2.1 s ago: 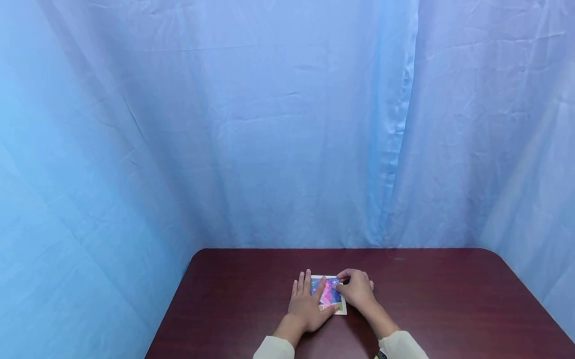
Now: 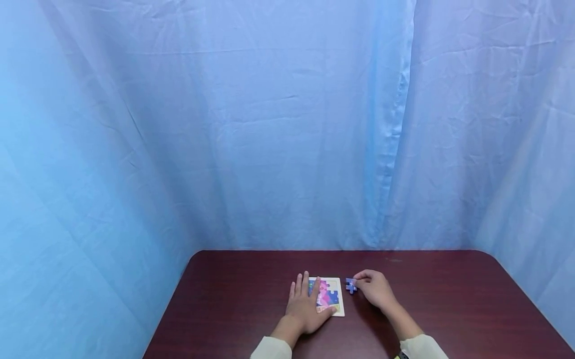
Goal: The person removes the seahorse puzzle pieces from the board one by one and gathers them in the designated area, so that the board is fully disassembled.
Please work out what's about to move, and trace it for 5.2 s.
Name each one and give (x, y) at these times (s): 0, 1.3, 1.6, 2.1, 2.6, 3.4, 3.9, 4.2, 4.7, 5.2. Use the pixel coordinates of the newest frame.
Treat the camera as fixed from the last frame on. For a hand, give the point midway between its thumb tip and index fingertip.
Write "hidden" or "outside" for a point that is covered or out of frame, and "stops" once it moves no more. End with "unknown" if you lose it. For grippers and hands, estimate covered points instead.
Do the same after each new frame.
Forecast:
blue puzzle piece with white star: (351, 285) (379, 286) stops
right hand: (358, 279) (385, 279) (386, 279) (386, 278) (387, 278) (383, 276) (369, 280) (354, 287) (340, 292) (340, 295)

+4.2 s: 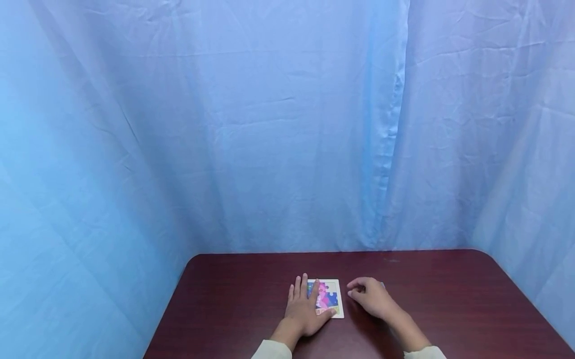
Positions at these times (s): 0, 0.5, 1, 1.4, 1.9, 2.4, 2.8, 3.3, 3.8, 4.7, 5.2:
blue and pink puzzle piece: (332, 298) (332, 298) (332, 298) (331, 297) (331, 297) (332, 297) (333, 297) (333, 297) (348, 293) (375, 298) (384, 303)
right hand: (352, 288) (339, 293) (339, 296) (340, 297) (340, 297) (340, 296) (341, 294) (344, 293) (355, 290) (381, 291) (391, 296)

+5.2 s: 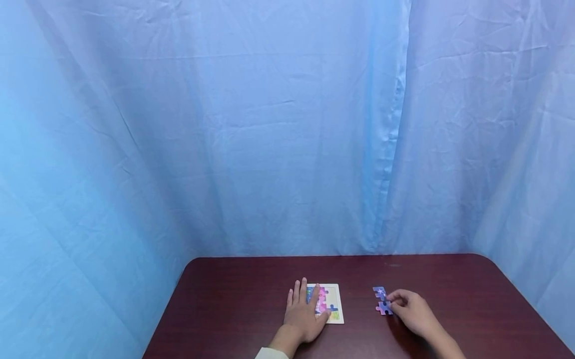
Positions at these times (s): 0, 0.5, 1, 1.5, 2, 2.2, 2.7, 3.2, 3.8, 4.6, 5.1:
right hand: (391, 300) (392, 300) (391, 299) (392, 299) (394, 300) (394, 300) (395, 304) (386, 308) (360, 313) (337, 309) (335, 309)

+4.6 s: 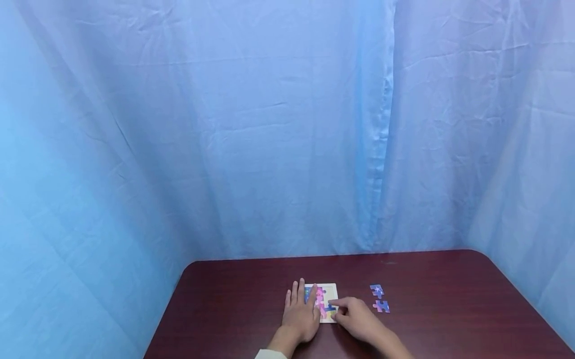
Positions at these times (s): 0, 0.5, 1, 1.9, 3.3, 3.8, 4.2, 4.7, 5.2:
yellow and blue puzzle piece: (330, 313) (330, 313) (330, 311) (331, 309) (336, 315) (345, 316) (351, 318) (367, 323) (383, 328)
right hand: (335, 308) (333, 308) (334, 309) (335, 308) (341, 307) (347, 309) (354, 311) (369, 314) (385, 318)

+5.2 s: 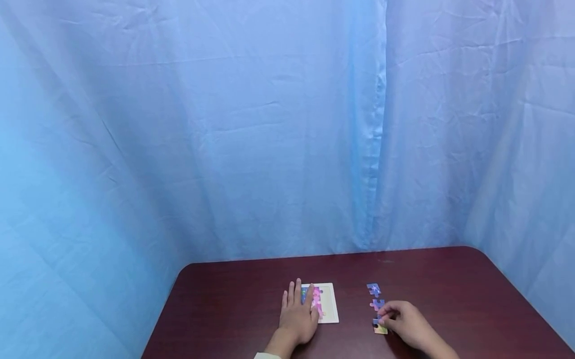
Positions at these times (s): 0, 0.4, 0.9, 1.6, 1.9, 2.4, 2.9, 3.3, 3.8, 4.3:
right hand: (382, 318) (385, 314) (386, 312) (380, 320) (364, 323) (339, 304) (329, 299) (327, 295) stops

